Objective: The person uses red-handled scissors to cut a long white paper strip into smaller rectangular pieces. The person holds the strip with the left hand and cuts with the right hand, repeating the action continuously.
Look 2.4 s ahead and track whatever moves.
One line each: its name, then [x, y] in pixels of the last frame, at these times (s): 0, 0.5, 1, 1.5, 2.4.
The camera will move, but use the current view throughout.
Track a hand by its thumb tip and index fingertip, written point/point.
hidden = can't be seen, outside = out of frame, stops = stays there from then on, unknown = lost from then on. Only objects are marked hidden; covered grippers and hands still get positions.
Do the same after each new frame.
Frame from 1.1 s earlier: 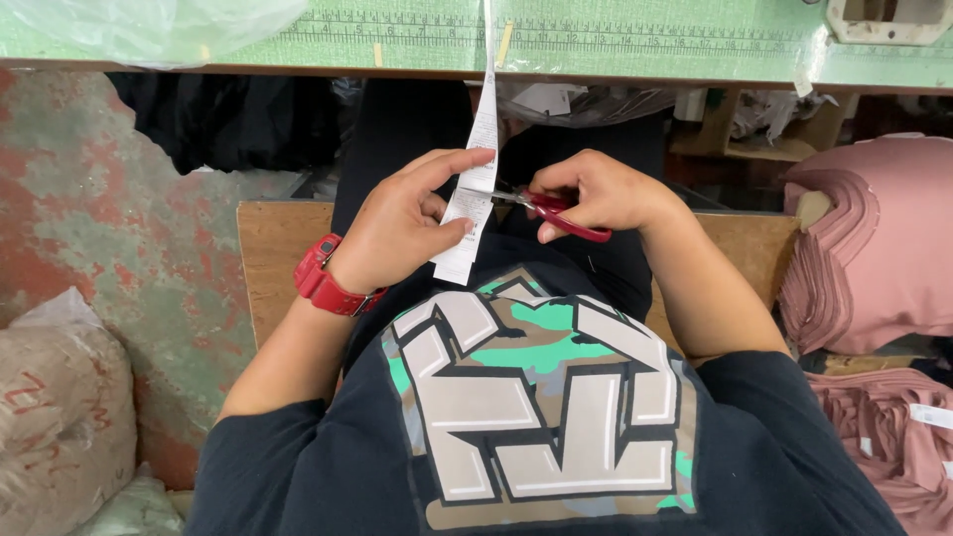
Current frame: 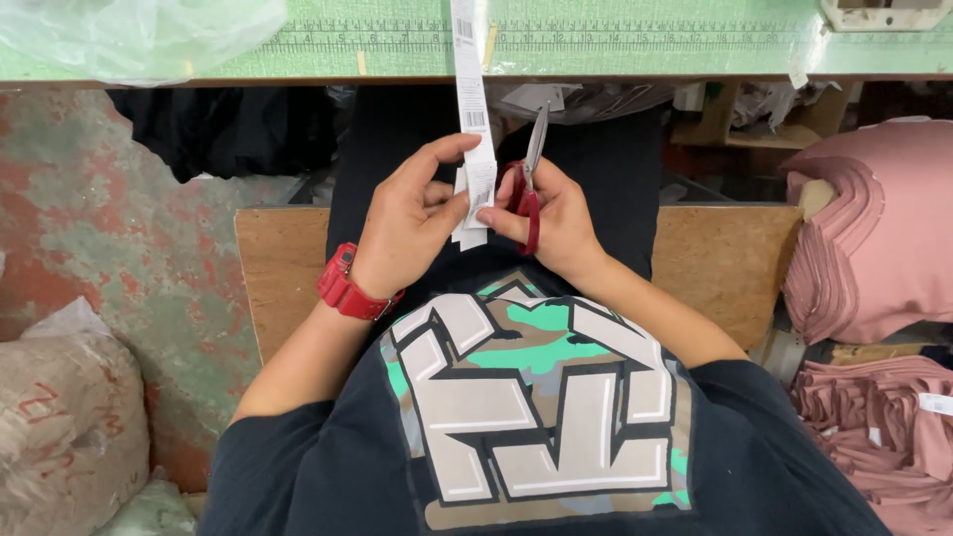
red-handled scissors: [526, 186] [554, 213] [529, 212] [532, 211] [524, 191]
long white label strip: [471, 101] [457, 103] [470, 123] [473, 118] [466, 106]
stack of cut white labels: [471, 226] [446, 247] [441, 264] [442, 261] [464, 225]
left hand: [460, 199]/[474, 138] [447, 214]/[460, 147] [445, 235]/[471, 164] [445, 235]/[473, 167] [446, 196]/[475, 159]
right hand: [479, 216]/[500, 194] [533, 236]/[535, 218] [521, 243]/[518, 214] [527, 240]/[527, 218] [481, 218]/[498, 197]

